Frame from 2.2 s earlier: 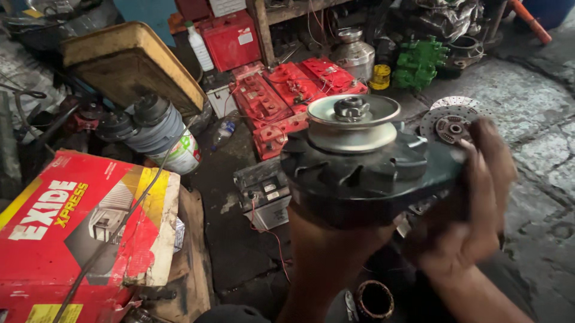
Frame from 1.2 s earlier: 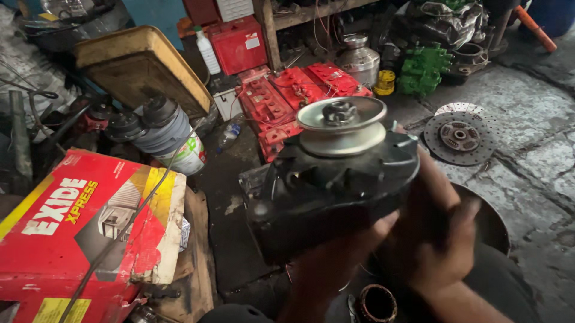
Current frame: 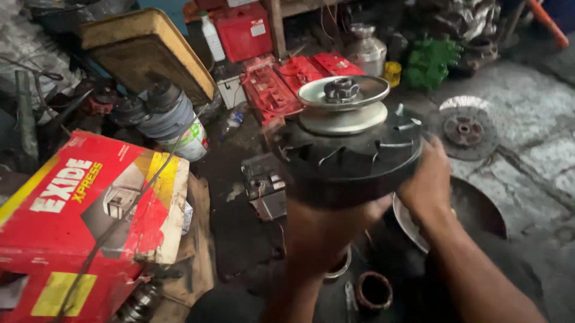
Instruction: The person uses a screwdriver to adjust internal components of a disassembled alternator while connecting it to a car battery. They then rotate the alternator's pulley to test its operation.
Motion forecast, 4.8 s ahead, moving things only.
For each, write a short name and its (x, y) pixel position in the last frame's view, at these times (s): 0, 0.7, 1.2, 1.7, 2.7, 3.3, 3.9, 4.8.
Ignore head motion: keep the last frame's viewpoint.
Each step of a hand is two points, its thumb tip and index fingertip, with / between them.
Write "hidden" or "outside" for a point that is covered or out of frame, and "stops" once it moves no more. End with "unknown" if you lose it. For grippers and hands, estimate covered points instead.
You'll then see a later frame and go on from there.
black alternator with silver pulley: (347, 144) (330, 147) (293, 159) (292, 174) (283, 129) (281, 189) (290, 187) (343, 171)
screwdriver with yellow shaft and green handle: (368, 238) (368, 238) (368, 233) (368, 231) (439, 149) (366, 194) (380, 174) (449, 147)
left hand: (378, 214)/(369, 184) (382, 191)/(373, 169) (346, 233)/(358, 218) (341, 229)/(329, 202) (327, 156)/(320, 151) (311, 210)/(308, 205) (313, 212)/(317, 210) (364, 211)/(356, 194)
right hand: (391, 159)/(396, 138) (379, 171)/(380, 159) (365, 215)/(384, 214) (356, 257)/(369, 249) (418, 81)/(415, 93) (404, 199)/(385, 182) (416, 184)/(407, 163) (421, 157)/(403, 163)

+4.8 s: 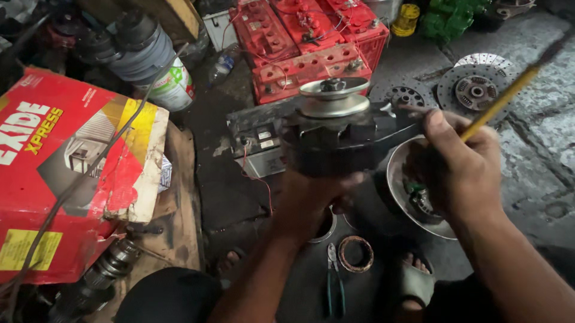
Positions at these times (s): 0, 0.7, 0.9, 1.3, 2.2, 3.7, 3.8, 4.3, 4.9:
black alternator with silver pulley: (340, 130) (348, 123) (347, 119) (327, 115) (325, 110) (303, 114) (299, 114) (301, 106) (300, 104)
screwdriver with yellow shaft and green handle: (492, 109) (510, 154) (511, 151) (482, 159) (452, 102) (481, 118) (477, 115) (409, 100) (422, 94)
left hand: (358, 179)/(352, 158) (373, 158)/(359, 125) (372, 153)/(352, 117) (358, 147)/(334, 122) (367, 138)/(331, 109) (351, 137)/(344, 136) (349, 136)/(344, 135) (342, 131)/(322, 108) (340, 135)/(329, 117)
right hand: (436, 119)/(412, 125) (428, 148)/(427, 127) (429, 145)/(425, 126) (401, 150)/(404, 129) (397, 118)/(388, 98) (408, 121)/(401, 116) (406, 121)/(399, 118) (404, 123)/(384, 139) (437, 102)/(443, 98)

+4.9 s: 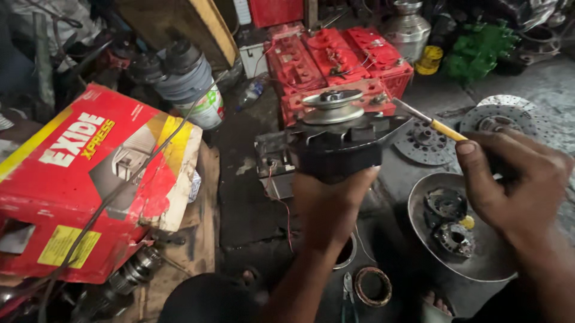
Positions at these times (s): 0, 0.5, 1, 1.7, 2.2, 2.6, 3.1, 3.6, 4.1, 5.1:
black alternator with silver pulley: (337, 135) (348, 140) (360, 150) (361, 167) (354, 192) (334, 234) (331, 243) (332, 241) (330, 240) (327, 242)
screwdriver with yellow shaft and green handle: (451, 133) (478, 154) (451, 159) (431, 179) (405, 198) (368, 247) (365, 258) (359, 263) (356, 264) (351, 260)
left hand: (373, 165)/(363, 148) (382, 175)/(374, 157) (392, 189)/(375, 154) (389, 206)/(368, 160) (372, 229)/(359, 186) (348, 264)/(344, 238) (337, 265)/(317, 242) (323, 258)/(301, 230) (327, 266)/(298, 216) (329, 272)/(296, 237)
right hand: (466, 141)/(471, 138) (488, 158)/(495, 140) (465, 160)/(474, 141) (440, 184)/(456, 171) (409, 204)/(424, 200) (370, 253)/(379, 252) (369, 268)/(372, 272) (361, 276)/(365, 283) (362, 283)/(364, 283) (358, 271)/(364, 286)

